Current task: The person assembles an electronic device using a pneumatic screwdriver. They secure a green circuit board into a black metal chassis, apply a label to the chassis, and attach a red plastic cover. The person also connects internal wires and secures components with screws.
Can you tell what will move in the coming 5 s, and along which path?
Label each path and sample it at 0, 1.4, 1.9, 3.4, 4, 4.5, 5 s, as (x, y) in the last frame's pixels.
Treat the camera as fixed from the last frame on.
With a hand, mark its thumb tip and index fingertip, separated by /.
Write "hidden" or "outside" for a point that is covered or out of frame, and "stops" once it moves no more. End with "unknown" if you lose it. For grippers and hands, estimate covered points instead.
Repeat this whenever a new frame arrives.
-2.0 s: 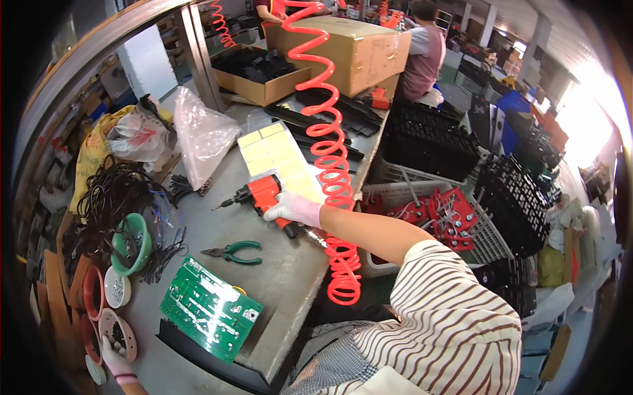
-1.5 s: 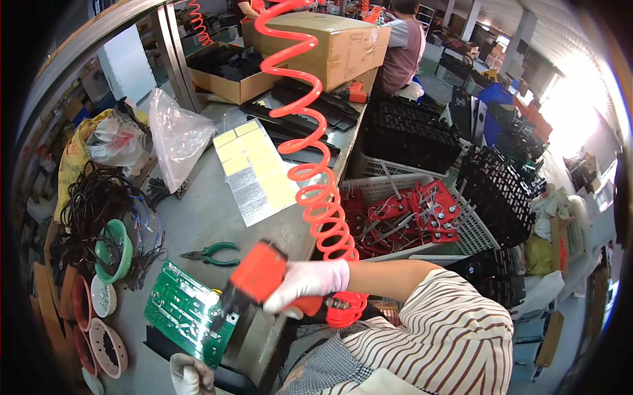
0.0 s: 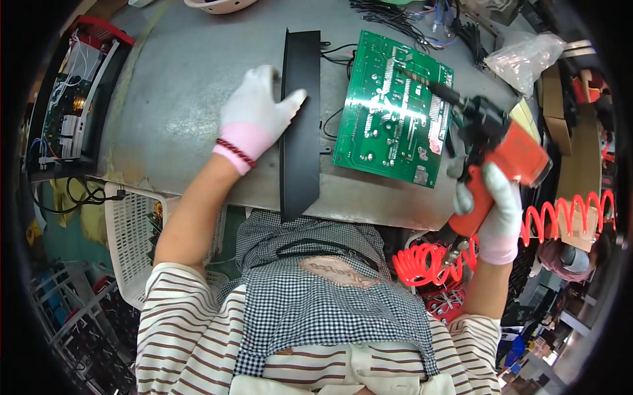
orange pneumatic screwdriver: (502, 153) (484, 43) (475, 28) (470, 219) (473, 224) stops
green circuit board: (396, 109) (397, 106) (395, 101) (387, 137) stops
narrow black metal panel: (301, 123) (324, 109) (326, 106) (311, 150) stops
red coiled air hose: (440, 262) (491, 139) (521, 122) (509, 284) (501, 279) (506, 266) (503, 263)
small black screw: (401, 70) (374, 36) (375, 34) hidden hidden hidden hidden
small black screw: hidden hidden hidden hidden (353, 188) (352, 187) (364, 149)
left hand: (289, 89)/(266, 74) (337, 67)/(337, 70) (341, 62)/(343, 65) (273, 120)/(296, 133) (347, 190)/(357, 177) (345, 188)/(359, 178) (349, 185)/(353, 181)
right hand: (493, 163)/(476, 143) (472, 64)/(470, 70) (480, 67)/(487, 75) (453, 246)/(438, 212) (453, 257)/(435, 221) (460, 257)/(440, 215) (452, 255)/(442, 213)

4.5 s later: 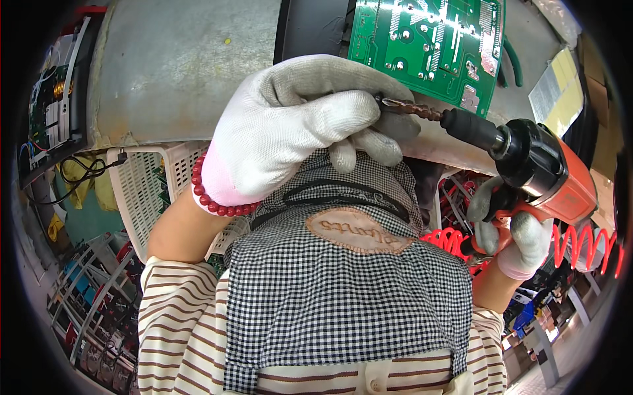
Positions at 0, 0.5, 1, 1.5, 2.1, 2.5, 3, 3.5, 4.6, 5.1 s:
orange pneumatic screwdriver: (546, 176) (543, 173) (553, 131) (501, 44) (504, 48) (547, 95) (557, 96) (559, 131) (550, 96) (532, 93)
green circuit board: (427, 47) (427, 47) (427, 47) (402, 38) (398, 40) (422, 49) (432, 46) (429, 46) (441, 21) (431, 19)
narrow black metal panel: (315, 32) (315, 32) (315, 32) (327, 59) (318, 56) (327, 57) (334, 62) (324, 64) (357, 44) (352, 47)
red coiled air hose: (574, 247) (570, 240) (573, 235) (555, 183) (554, 183) (579, 209) (568, 212) (589, 229) hidden hidden
small black screw: (380, 100) (394, 49) (402, 17) hidden hidden hidden hidden (400, 58) (399, 67) (391, 69)
left hand: (369, 98)/(389, 89) (375, 95)/(380, 94) (279, 26)/outside (368, 81)/(364, 62) (347, 66)/(349, 67) (360, 70)/(361, 67) (373, 79)/(372, 63) (367, 80)/(361, 59) (387, 66)/(377, 53) (381, 65)/(373, 53)
right hand: (525, 221)/(496, 155) (516, 217)/(497, 153) (542, 158)/(521, 120) (477, 49)/(458, 49) (480, 60)/(458, 52) (524, 114)/(512, 84) (541, 105)/(525, 76) (530, 156)/(519, 136) (525, 120)/(516, 83) (524, 120)/(513, 83)

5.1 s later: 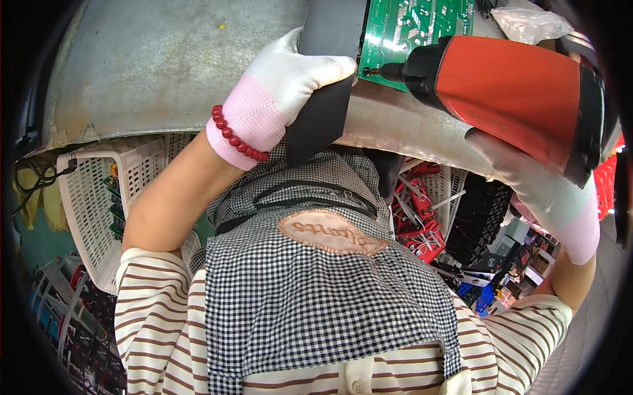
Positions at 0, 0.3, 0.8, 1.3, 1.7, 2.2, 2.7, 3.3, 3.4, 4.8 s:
orange pneumatic screwdriver: (500, 97) (490, 91) (519, 104) (517, 127) (501, 85) stops
green circuit board: (411, 28) (409, 24) (401, 8) outside outside outside stops
narrow black metal panel: (328, 47) (326, 45) (325, 21) outside outside hidden hidden hidden hidden outside
black metal chassis with fan grille: hidden hidden hidden hidden hidden hidden (346, 269) (354, 262) (362, 273) (591, 289)
red coiled air hose: (605, 183) (607, 176) (615, 195) (525, 208) (500, 177) (486, 186) (486, 186) (490, 186) (490, 182) (545, 204)
left hand: (355, 67)/(343, 55) (351, 68)/(338, 55) (318, 54)/(331, 50) (182, 36)/(194, 36) (126, 50)/(137, 37) (417, 83)/(482, 61) (443, 223)/(466, 223) (424, 230)/(445, 226) (422, 226)/(444, 222) (522, 293)/(553, 174)
right hand: (490, 120)/(483, 89) (485, 129)/(477, 98) (499, 173)/(510, 131) (513, 122)/(503, 123) (483, 106)/(493, 110) (367, 178)/(359, 162) (366, 264)/(366, 270) (374, 259)/(372, 261) (392, 276)/(391, 278) unknown

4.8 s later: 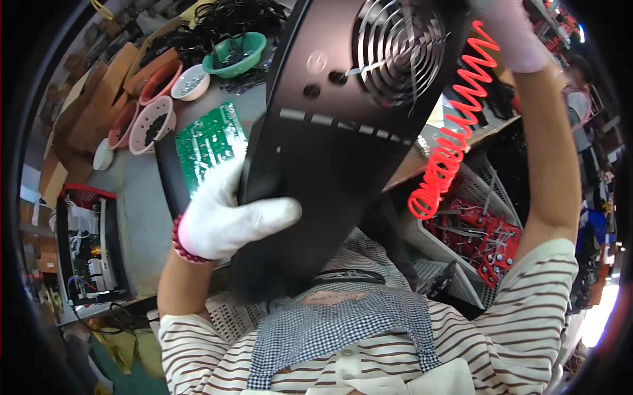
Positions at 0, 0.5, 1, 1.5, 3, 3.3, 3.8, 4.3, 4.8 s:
black metal chassis with fan grille: (336, 148) (328, 185) (316, 121) (320, 140) (323, 160) stops
yellow label backing sheet: (426, 77) (426, 77) (426, 77) (427, 77) (322, 137) (312, 129) (315, 122) (321, 140) (122, 178)
silver printed label: hidden hidden hidden hidden (327, 151) (310, 154) (323, 153) (344, 145) (360, 138)
left hand: (296, 212)/(301, 150) (318, 252)/(327, 204) (267, 96)/(271, 77) (284, 87)/(286, 82) (331, 155)/(321, 123) (339, 148)/(330, 123) (321, 138)/(319, 120) (262, 138)/(263, 125) (128, 199)/(118, 202)
right hand: outside (278, 87)/(265, 83) (441, 79)/(460, 86) (444, 68)/(445, 65) (363, 149)/(361, 120) (360, 146)/(353, 120) (358, 137)/(347, 117) (351, 211)/(338, 195) (378, 133)/(379, 124)

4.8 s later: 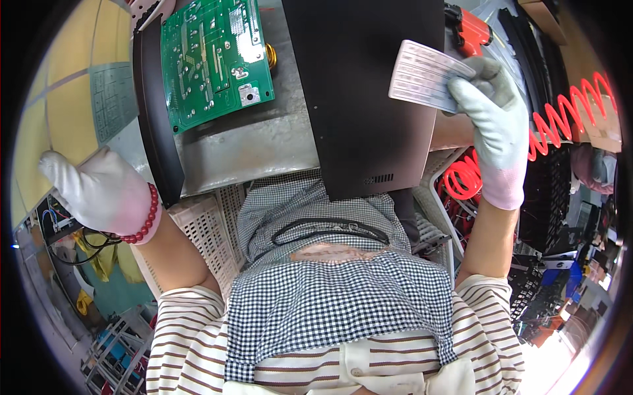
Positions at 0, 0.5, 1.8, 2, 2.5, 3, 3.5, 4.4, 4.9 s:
orange pneumatic screwdriver: (470, 30) (470, 30) (470, 30) (470, 30) (470, 30) (470, 30) (472, 30) (475, 32) (507, 54)
black metal chassis with fan grille: (368, 94) (368, 94) (368, 94) (368, 94) (368, 94) (368, 94) (368, 94) (377, 66) (336, 79)
yellow label backing sheet: (74, 104) (108, 74) (125, 70) (126, 65) (124, 71) (73, 66) (275, 36) (536, 53) (536, 53)
silver printed label: (430, 77) (389, 61) (384, 47) (383, 46) (380, 46) (380, 46) (384, 51) (391, 59) (361, 59)
red coiled air hose: (554, 123) (554, 123) (554, 123) (554, 123) (554, 123) (554, 123) (554, 123) (554, 123) (568, 151)
left hand: (74, 135)/(62, 144) (72, 110)/(71, 84) (69, 139)/(75, 103) (63, 138)/(74, 93) (93, 128)/(75, 128) unknown
right hand: (458, 82)/(458, 67) (416, 58)/(422, 48) (414, 43)/(418, 35) (410, 44)/(417, 35) (425, 45)/(462, 15) (379, 100)/(341, 92) (542, 62)/(513, 30) (457, 55)/(478, 57) (479, 70)/(474, 71)

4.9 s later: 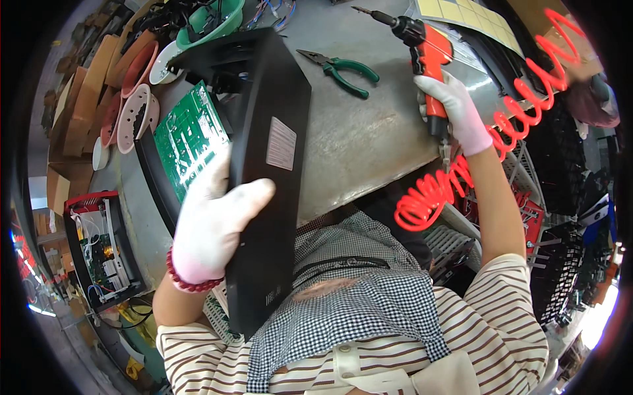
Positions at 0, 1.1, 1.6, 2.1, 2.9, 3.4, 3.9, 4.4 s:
orange pneumatic screwdriver: (430, 51) (450, 113) (432, 103) (473, 132) (442, 174) (430, 182) (420, 168) (468, 81)
black metal chassis with fan grille: (267, 168) (301, 158) (302, 151) (299, 157) (295, 153) (289, 143) (299, 136) (297, 131)
silver printed label: (281, 144) (315, 142) (319, 129) (322, 118) (325, 94) (320, 91) (325, 88) (321, 99)
red coiled air hose: (509, 123) (487, 81) (479, 96) (511, 148) (503, 161) (500, 150) (503, 167) (514, 122)
left hand: (270, 183)/(267, 144) (328, 120)/(327, 109) (324, 125)/(326, 117) (335, 89)/(333, 76) (301, 195)/(297, 175) (291, 198)/(293, 185) (293, 190)/(298, 158) (260, 176)/(281, 168)
right hand: (419, 79)/(420, 80) (423, 133)/(422, 140) (395, 129)/(397, 140) (458, 143)/(437, 126) (408, 216)/(389, 182) (397, 222)/(380, 215) (390, 208)/(378, 201) (457, 76)/(445, 84)

